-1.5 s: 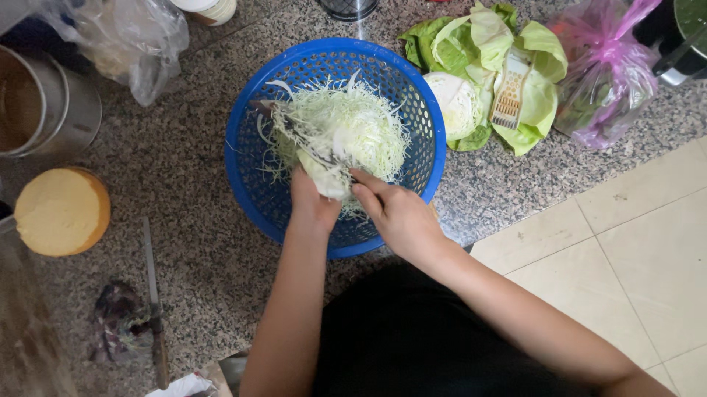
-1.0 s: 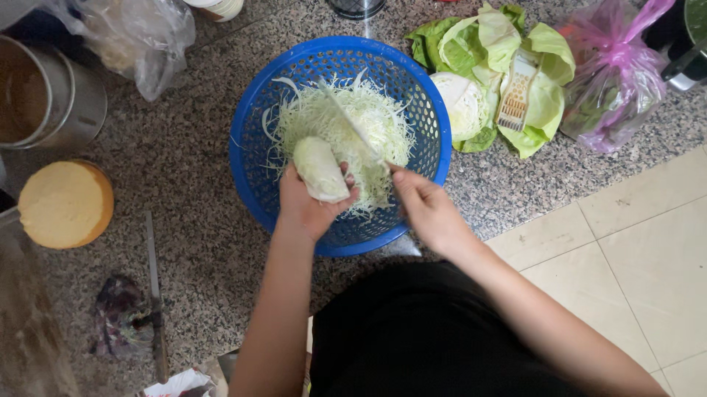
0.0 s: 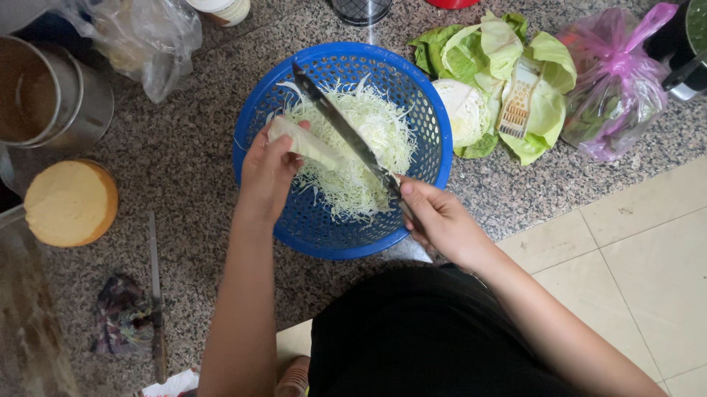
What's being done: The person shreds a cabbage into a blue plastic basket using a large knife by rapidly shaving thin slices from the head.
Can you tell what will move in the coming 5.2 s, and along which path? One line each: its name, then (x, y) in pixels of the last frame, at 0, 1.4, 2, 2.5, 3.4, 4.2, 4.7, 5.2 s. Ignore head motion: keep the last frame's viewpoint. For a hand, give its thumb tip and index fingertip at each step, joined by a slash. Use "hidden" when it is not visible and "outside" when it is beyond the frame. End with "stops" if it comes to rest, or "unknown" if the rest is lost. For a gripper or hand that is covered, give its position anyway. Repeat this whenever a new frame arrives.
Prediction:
large cleaver with wooden handle: (346, 129) (312, 162) (318, 138) (323, 139) (325, 142) (318, 166) (319, 153) (335, 140)
small cabbage wedge: (304, 143) hidden (335, 167) (334, 165) (328, 165) hidden hidden (336, 166)
left hand: (287, 137)/(287, 119) (287, 141)/(312, 133) (297, 135)/(315, 126) (307, 133)/(314, 126) (290, 137)/(316, 127) (290, 140)/(319, 133) (304, 138)/(332, 129) (305, 143)/(339, 130)
right hand: (407, 191)/(385, 186) (370, 220)/(364, 199) (369, 186)/(360, 170) (372, 183)/(365, 172) (368, 191)/(363, 183) (377, 228)/(370, 206) (369, 204)/(364, 185) (379, 182)/(376, 177)

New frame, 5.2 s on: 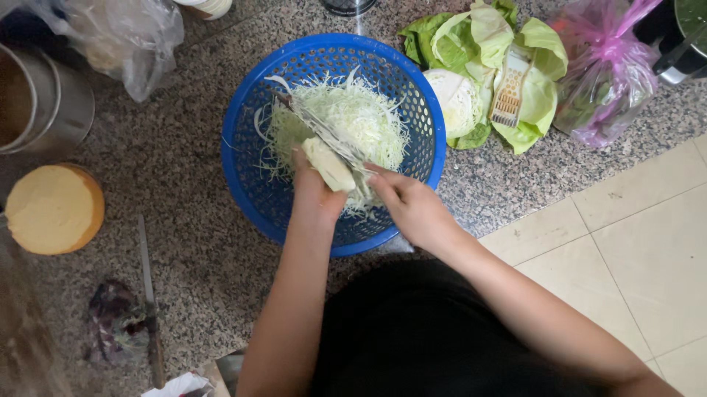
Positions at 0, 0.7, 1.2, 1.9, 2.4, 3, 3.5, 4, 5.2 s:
large cleaver with wooden handle: (326, 138) (319, 145) (351, 143) (337, 138) (327, 169) (328, 144) (318, 169) (321, 150) (312, 175)
small cabbage wedge: (328, 164) (305, 160) (312, 156) (332, 163) (331, 167) (331, 171) hidden hidden hidden
left hand: (296, 141)/(330, 127) (294, 132)/(318, 121) (285, 137)/(284, 136) (304, 142)/(305, 143) (292, 149)/(301, 138) (300, 145)/(308, 133) (282, 144)/(302, 132) (301, 139)/(322, 128) (295, 136)/(318, 126)
right hand: (372, 180)/(369, 174) (368, 198)/(363, 181) (407, 196)/(403, 220) (382, 190)/(373, 177) (382, 212)/(372, 198) (380, 193)/(373, 180) (383, 222)/(374, 201) (369, 204)/(364, 187) (371, 221)/(368, 215)

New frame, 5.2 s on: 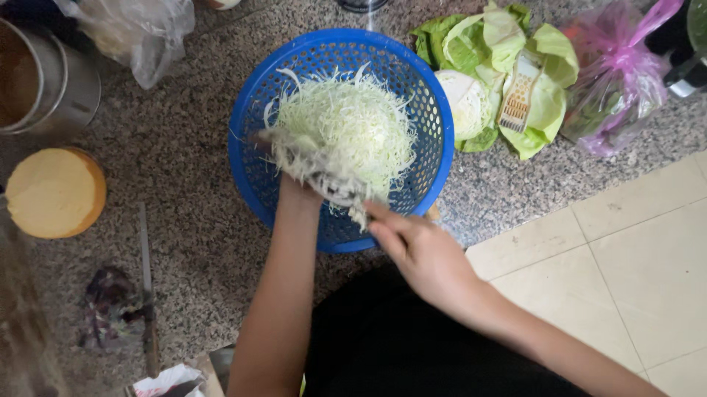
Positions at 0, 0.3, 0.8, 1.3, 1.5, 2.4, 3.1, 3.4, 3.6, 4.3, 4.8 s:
large cleaver with wooden handle: (318, 172) (325, 162) (323, 163) (328, 145) (323, 159) (345, 151) (319, 154) (314, 149) (313, 148) (330, 132) (324, 140)
small cabbage wedge: hidden hidden hidden hidden hidden (318, 141) hidden hidden hidden (337, 161) (327, 167)
left hand: (302, 131)/(324, 123) (313, 135)/(328, 130) (308, 134)/(327, 137) (310, 134)/(329, 132) (311, 130)/(332, 135) (300, 137)/(309, 131) (302, 157)/(309, 141) (304, 160)/(312, 145) (307, 164)/(314, 150) (310, 157)/(329, 150) (311, 157)/(326, 146)
right hand: (377, 220)/(372, 214) (380, 214)/(376, 196) (369, 220)/(364, 199) (373, 194)/(371, 175) (369, 214)/(366, 192) (394, 200)/(378, 187) (370, 214)/(365, 190) (366, 211)/(364, 184) (365, 213)/(364, 185) (376, 181)/(371, 165) (371, 204)/(366, 187)

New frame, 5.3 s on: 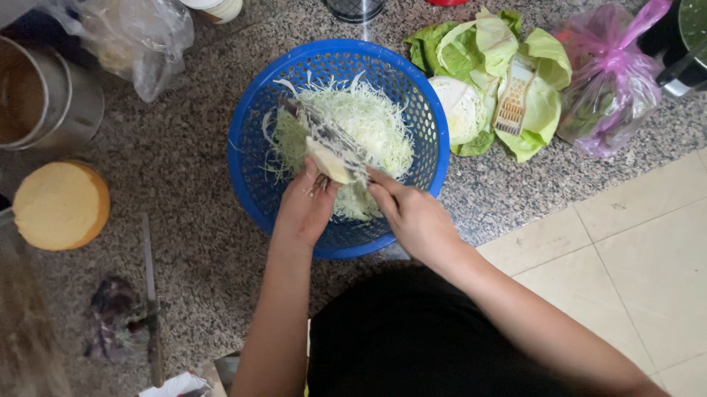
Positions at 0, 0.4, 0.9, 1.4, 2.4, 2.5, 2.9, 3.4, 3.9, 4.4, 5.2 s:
large cleaver with wooden handle: (328, 138) (307, 155) (315, 158) (312, 165) (309, 147) (317, 143) (319, 158) (316, 155) (327, 145) (304, 162) (357, 126)
small cabbage wedge: (329, 163) hidden hidden hidden (329, 178) (334, 174) (330, 169) (326, 164) (321, 159) (321, 161) (319, 164)
left hand: (303, 159)/(320, 150) (303, 163)/(315, 154) (301, 162)/(318, 153) (298, 164)/(309, 153) (308, 168)/(320, 159) (311, 170)/(324, 162) (299, 158)/(313, 152) (298, 162)/(313, 156) (304, 155)/(319, 152) (300, 164)/(313, 153) (291, 166)/(304, 166)
right hand: (373, 191)/(369, 174) (357, 216)/(355, 194) (372, 211)/(366, 194) (363, 223)/(360, 198) (355, 197)/(352, 175) (360, 193)/(357, 174) (366, 215)/(361, 195) (361, 214)/(356, 189) (367, 195)/(365, 179) (358, 220)/(353, 194) (384, 184)/(387, 148)

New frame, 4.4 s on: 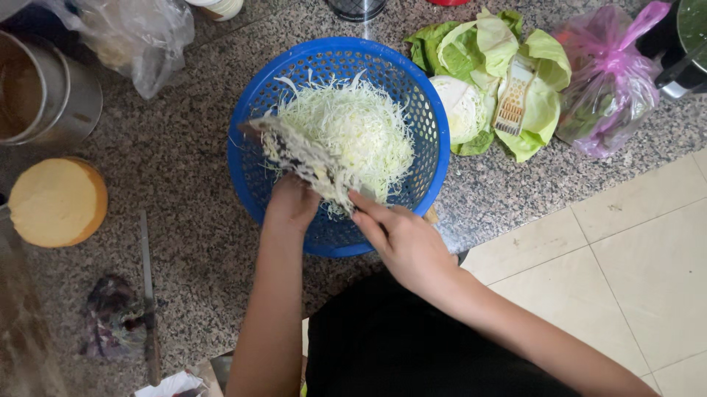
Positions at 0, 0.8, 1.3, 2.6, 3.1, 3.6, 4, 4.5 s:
large cleaver with wooden handle: (304, 160) (356, 125) (351, 127) (351, 127) (351, 127) (326, 124) (352, 122) (320, 186)
small cabbage wedge: (318, 159) (317, 163) (447, 104) (454, 69) stops
half head of cabbage: (456, 108) (456, 108) (456, 108) (476, 85) (336, 161) (220, 185) (211, 198) (215, 198)
left hand: (297, 162)/(310, 152) (289, 164)/(302, 164) (333, 168)/(340, 152) (337, 177)/(323, 149) (297, 137)/(338, 133) (194, 176)/(248, 145) (196, 192)/(237, 154) (200, 196)/(236, 158)
right hand: (357, 219)/(352, 193) (382, 183)/(386, 147) (445, 121)/(453, 99) (473, 102)/(509, 89) (394, 133)/(392, 106) (374, 178)/(371, 135) (394, 159)/(396, 151) (357, 218)/(358, 205)

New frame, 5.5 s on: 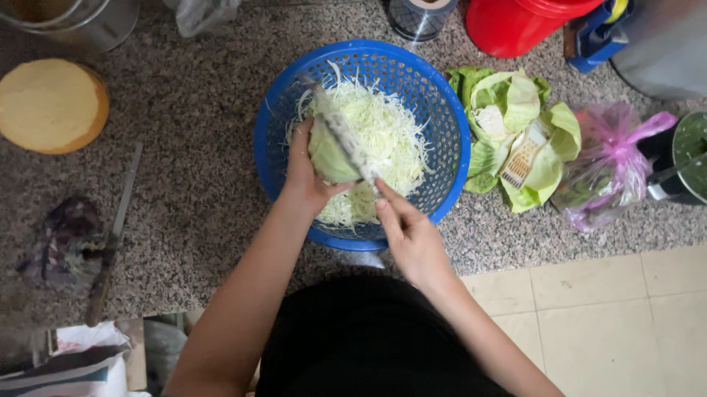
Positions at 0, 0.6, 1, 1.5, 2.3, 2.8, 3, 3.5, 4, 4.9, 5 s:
large cleaver with wooden handle: (345, 138) (337, 156) (343, 154) (355, 147) (351, 160) (353, 144) (353, 158) (355, 148) (355, 142) (356, 161) (359, 141)
half head of cabbage: (334, 150) (319, 158) (323, 159) (333, 164) (322, 160) (333, 162) (326, 164) (331, 163) (333, 159) (322, 159) (334, 160)
left hand: (306, 119)/(336, 122) (291, 122)/(320, 118) (303, 122)/(330, 123) (306, 133)/(330, 137) (302, 124)/(330, 127) (306, 128)/(338, 129) (302, 126)/(333, 124) (306, 128)/(337, 129) (306, 124)/(344, 124) (290, 129)/(327, 131) (298, 130)/(331, 134)
right hand: (383, 215)/(387, 193) (383, 234)/(379, 210) (383, 229)/(378, 204) (391, 207)/(386, 191) (396, 228)/(388, 205) (392, 214)/(387, 194) (397, 228)/(392, 207) (391, 218)/(388, 196) (392, 210)/(389, 189) (393, 222)/(390, 199) (391, 211)/(389, 192)

